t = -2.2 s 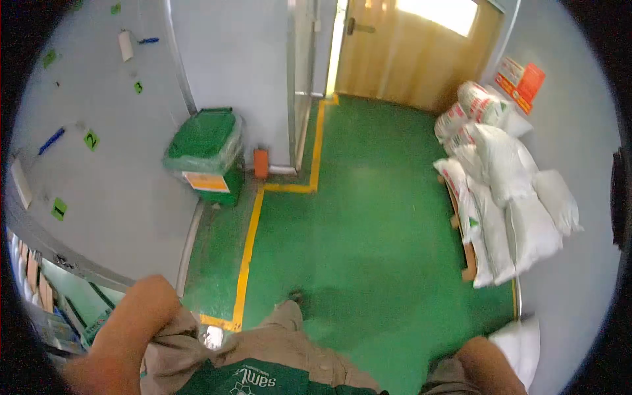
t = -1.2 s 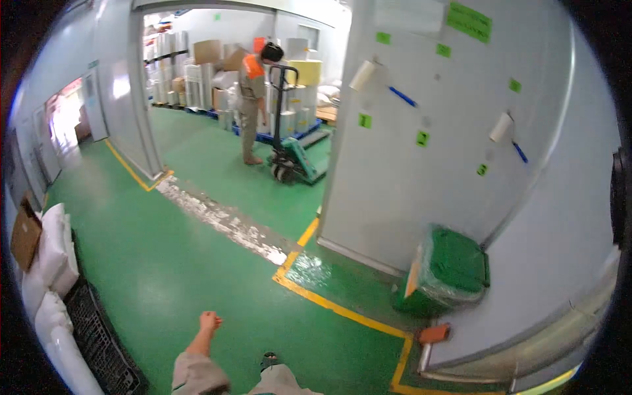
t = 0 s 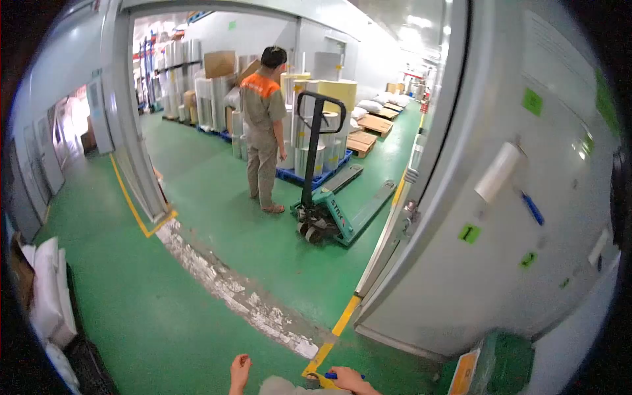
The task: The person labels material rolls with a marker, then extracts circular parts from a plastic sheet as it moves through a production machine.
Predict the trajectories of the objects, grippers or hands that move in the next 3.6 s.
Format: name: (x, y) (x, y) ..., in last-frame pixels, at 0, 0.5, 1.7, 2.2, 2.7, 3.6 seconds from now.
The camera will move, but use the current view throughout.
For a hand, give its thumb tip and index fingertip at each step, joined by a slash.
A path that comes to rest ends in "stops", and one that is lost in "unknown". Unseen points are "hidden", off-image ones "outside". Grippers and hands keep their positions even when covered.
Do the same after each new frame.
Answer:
blue marker pen: (338, 376) hidden (326, 89) (311, 93) hidden hidden
green pallet jack with black handle: (329, 212) (329, 212) (301, 101) (308, 91) (310, 98) (309, 97)

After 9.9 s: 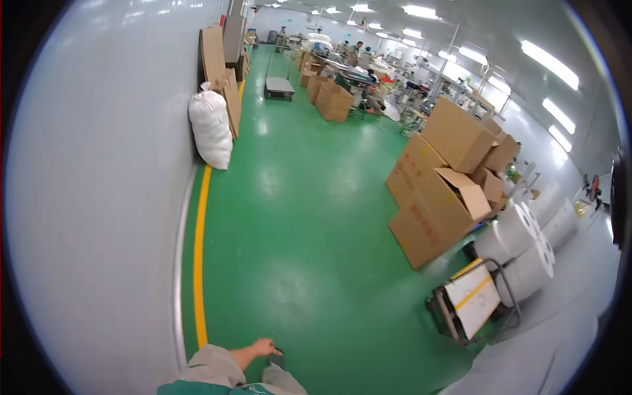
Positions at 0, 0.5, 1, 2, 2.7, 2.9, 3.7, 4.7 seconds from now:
left hand: (273, 350)/(272, 347) (207, 240)/(207, 242) (280, 71)/(282, 71) (269, 31)/(268, 32) (265, 32)/(265, 33) (266, 29)/(265, 29) (267, 31)/(267, 32) (271, 30)/(272, 30)
right hand: (353, 393)/(353, 393) (313, 185)/(314, 188) (302, 123)/(303, 125) (279, 32)/(279, 33) (270, 31)/(270, 31) (270, 29)/(271, 30) (270, 29)/(271, 29) (275, 51)/(275, 51)

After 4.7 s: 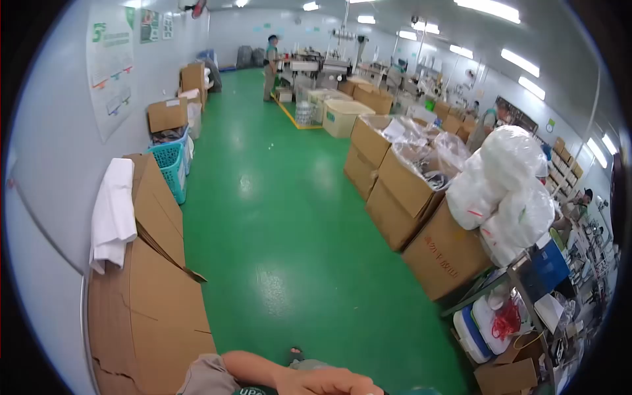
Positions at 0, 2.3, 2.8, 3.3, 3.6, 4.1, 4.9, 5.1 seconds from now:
blue marker pen: hidden hidden hidden (426, 115) (437, 115) (453, 114) (452, 105) (450, 105)

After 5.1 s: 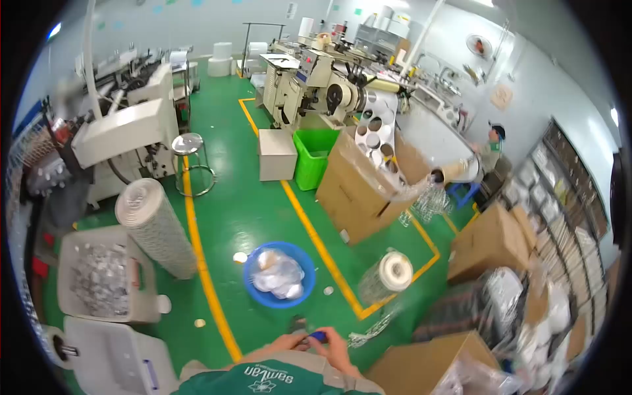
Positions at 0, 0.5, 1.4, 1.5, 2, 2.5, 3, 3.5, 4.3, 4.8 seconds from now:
blue marker pen: (315, 338) (355, 205) (289, 55) (290, 54) (302, 58) (300, 61) (300, 61) hidden hidden hidden
white plastic sheet with circular cutouts: (376, 133) (376, 133) (376, 133) (376, 133) (376, 133) (376, 133) (376, 133) (376, 133) (380, 114) (383, 101)
left hand: (308, 346)/(311, 338) (353, 202)/(354, 196) (265, 91)/(263, 90) (259, 97)/(257, 96) (235, 101)/(234, 101) (278, 77)/(280, 76) (315, 74)/(308, 66) (313, 74)/(306, 67) (334, 93)/(330, 93) (377, 106)/(374, 109)
right hand: (311, 339)/(319, 331) (352, 189)/(352, 187) (287, 58)/(288, 54) (287, 57)/(288, 54) (289, 58)/(292, 55) (273, 127)/(275, 130) (292, 156)/(290, 162) (321, 149)/(321, 156) (380, 117)/(379, 118) (385, 98)/(384, 99)

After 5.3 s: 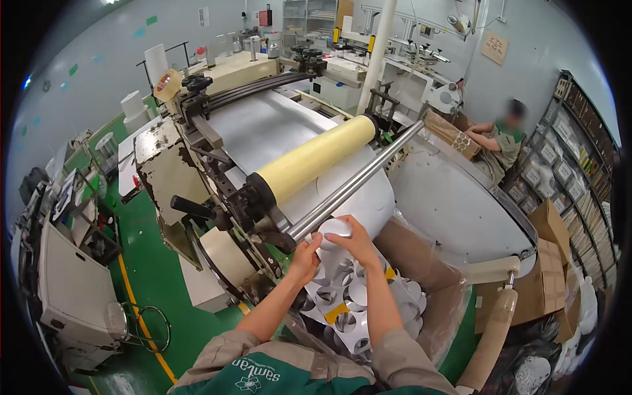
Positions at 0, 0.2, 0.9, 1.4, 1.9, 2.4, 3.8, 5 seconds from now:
white plastic sheet with circular cutouts: (351, 207) (345, 215) (341, 222) (346, 207) (336, 219) (358, 212) (339, 221) (335, 208)
stack of white plastic discs: (335, 231) (373, 234) (384, 223) (335, 231) (361, 219) (348, 230) (331, 209) (342, 225)
left hand: (318, 236)/(325, 233) (309, 229)/(316, 225) (297, 223)/(307, 217) (320, 244)/(329, 241) (287, 214)/(298, 208) (312, 233)/(326, 231) (302, 222)/(317, 213) (315, 242)/(323, 234)
right hand: (331, 236)/(336, 221) (369, 235)/(372, 228) (384, 219)/(385, 213) (331, 227)/(336, 214) (367, 218)/(366, 211) (353, 227)/(357, 219) (330, 212)/(334, 194) (346, 222)/(346, 213)

